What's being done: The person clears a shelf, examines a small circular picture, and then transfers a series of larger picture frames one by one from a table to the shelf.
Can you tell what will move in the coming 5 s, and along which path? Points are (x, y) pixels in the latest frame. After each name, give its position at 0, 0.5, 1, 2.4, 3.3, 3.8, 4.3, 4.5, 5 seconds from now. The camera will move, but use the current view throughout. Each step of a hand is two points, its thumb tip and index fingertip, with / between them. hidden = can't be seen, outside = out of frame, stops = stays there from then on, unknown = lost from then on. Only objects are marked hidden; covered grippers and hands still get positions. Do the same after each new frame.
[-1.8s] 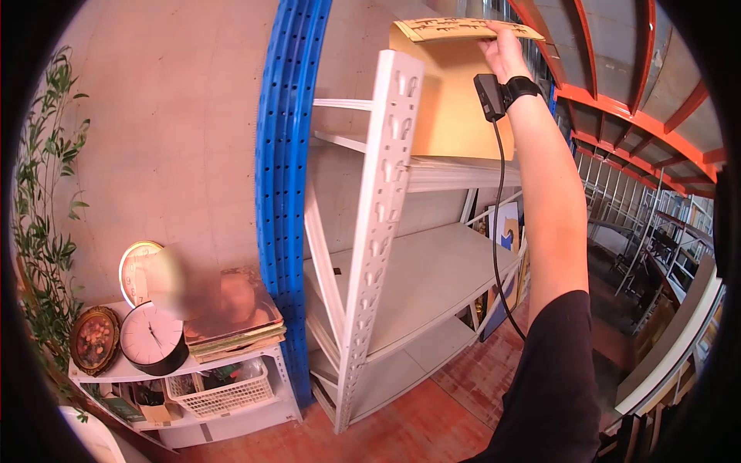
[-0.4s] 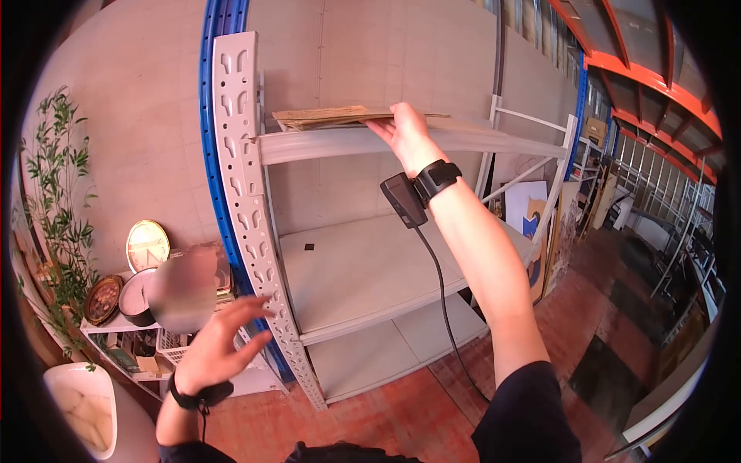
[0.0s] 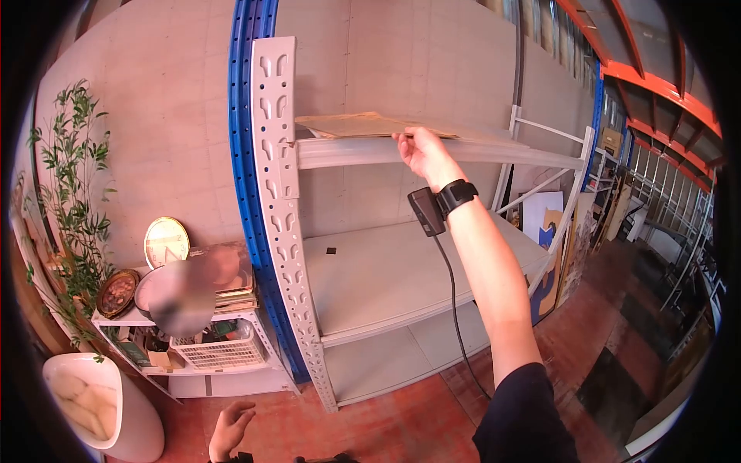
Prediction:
yellow calligraphy paper sheets: (368, 125) (348, 120) hidden hidden hidden hidden (329, 129) stops
round picture with gold and black rim: hidden hidden hidden hidden hidden outside (440, 219) (402, 97) (379, 119)
small black rectangular photo frame: hidden hidden hidden hidden hidden (338, 395) (276, 334) (268, 338) (256, 339)
left hand: (253, 414)/(253, 406) (231, 394)/(235, 390) (254, 384)/(260, 383) unknown
right hand: (407, 129)/(403, 131) (401, 116)/(395, 118) (431, 244)/(434, 260) unknown

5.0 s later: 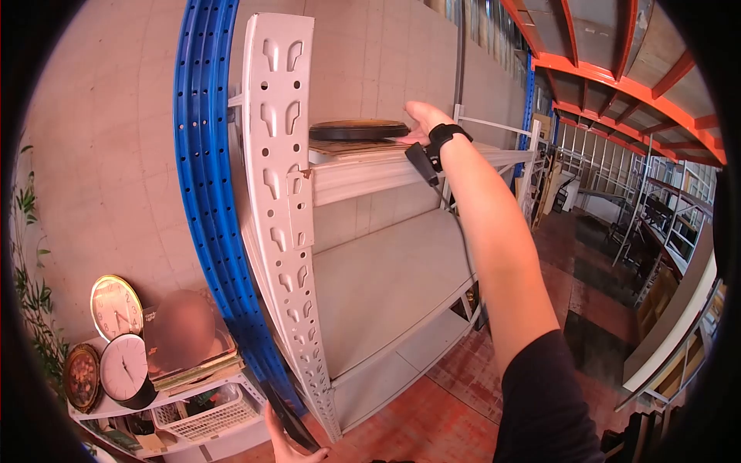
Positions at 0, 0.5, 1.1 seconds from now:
small black rectangular photo frame: (289, 419) (383, 368) (377, 104)
left hand: (331, 451)/(271, 404) (378, 407)/(341, 342) (319, 320)/(262, 300)
right hand: (404, 106)/(403, 113) (398, 358)/(414, 329) (421, 81)/(418, 85)

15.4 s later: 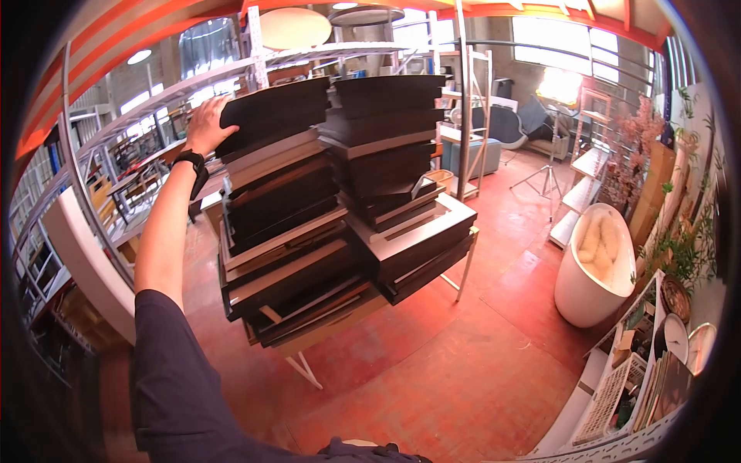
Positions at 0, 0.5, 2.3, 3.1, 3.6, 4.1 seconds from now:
black frame with letter P: (273, 92) (272, 90) (271, 134) (541, 418) hidden hidden

